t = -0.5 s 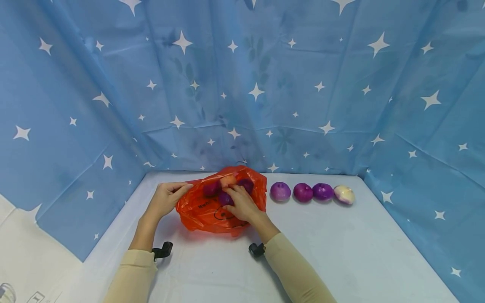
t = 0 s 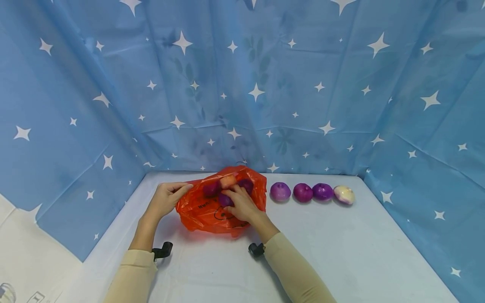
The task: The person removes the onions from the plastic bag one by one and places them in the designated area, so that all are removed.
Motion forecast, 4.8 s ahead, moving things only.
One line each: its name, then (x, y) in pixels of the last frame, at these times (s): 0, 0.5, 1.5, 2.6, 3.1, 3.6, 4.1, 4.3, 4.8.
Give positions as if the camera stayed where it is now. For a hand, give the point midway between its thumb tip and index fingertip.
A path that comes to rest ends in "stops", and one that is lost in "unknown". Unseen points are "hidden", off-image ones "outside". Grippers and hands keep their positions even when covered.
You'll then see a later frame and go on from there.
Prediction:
purple onion: (226, 199) (226, 201) (227, 200) (238, 183) (253, 173) (265, 169) (277, 168) (283, 168) (300, 168)
right hand: (226, 201) (226, 203) (226, 199) (237, 186) (252, 175) (263, 171) (277, 168) (283, 168) (300, 168)

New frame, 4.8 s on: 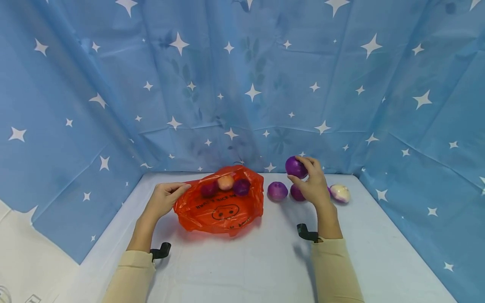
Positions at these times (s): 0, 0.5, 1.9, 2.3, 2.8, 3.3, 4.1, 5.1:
purple onion: (296, 167) (312, 170) (340, 188) (346, 194) (348, 199) (347, 204) (347, 209) (346, 211)
right hand: (296, 167) (313, 170) (342, 184) (348, 191) (351, 199) (350, 204) stops

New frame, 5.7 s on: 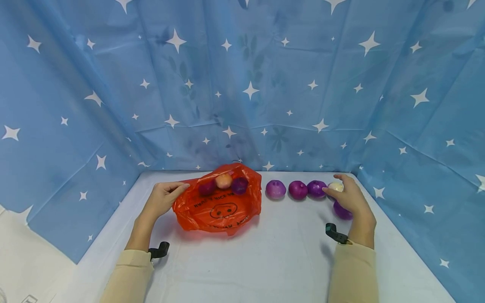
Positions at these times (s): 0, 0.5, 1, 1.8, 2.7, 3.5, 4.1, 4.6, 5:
right hand: (333, 181) (310, 172) (293, 171) (272, 173) (235, 190) (224, 192) (226, 193) (230, 191) (232, 189)

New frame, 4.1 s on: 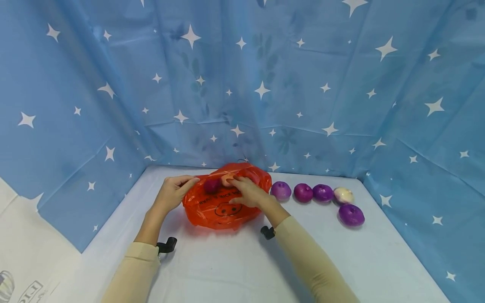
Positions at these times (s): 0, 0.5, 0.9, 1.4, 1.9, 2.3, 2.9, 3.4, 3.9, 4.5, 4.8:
dark purple onion: hidden hidden hidden (240, 189) (240, 190) (240, 191) (240, 195) (238, 199) (236, 201) (238, 190) (248, 184)
right hand: (232, 191) (235, 190) (237, 188) (237, 191) (239, 191) (240, 193) (240, 197) (237, 200) (235, 202) (237, 191) (247, 187)

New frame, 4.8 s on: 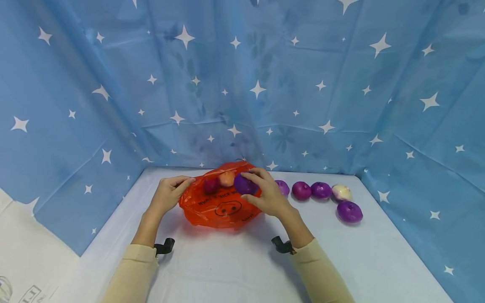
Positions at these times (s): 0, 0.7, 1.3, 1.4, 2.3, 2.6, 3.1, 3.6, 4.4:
dark purple onion: (246, 183) (274, 174) (289, 177) (292, 178) (314, 190) (317, 193) (320, 198) (320, 202) (322, 204)
right hand: (245, 186) (274, 175) (290, 178) (293, 179) (314, 190) (316, 194) (320, 199) (322, 203) (322, 205)

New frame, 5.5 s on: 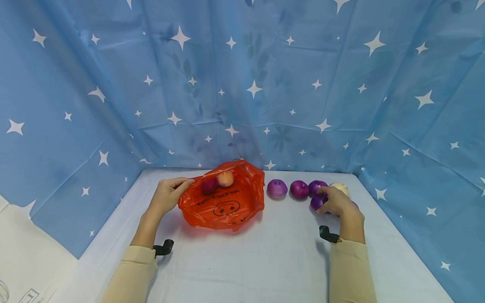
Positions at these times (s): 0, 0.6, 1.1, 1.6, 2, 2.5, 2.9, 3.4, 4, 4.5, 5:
right hand: (321, 202) (303, 187) (291, 185) (269, 182) (239, 196) (217, 201) (213, 199) (208, 197) stops

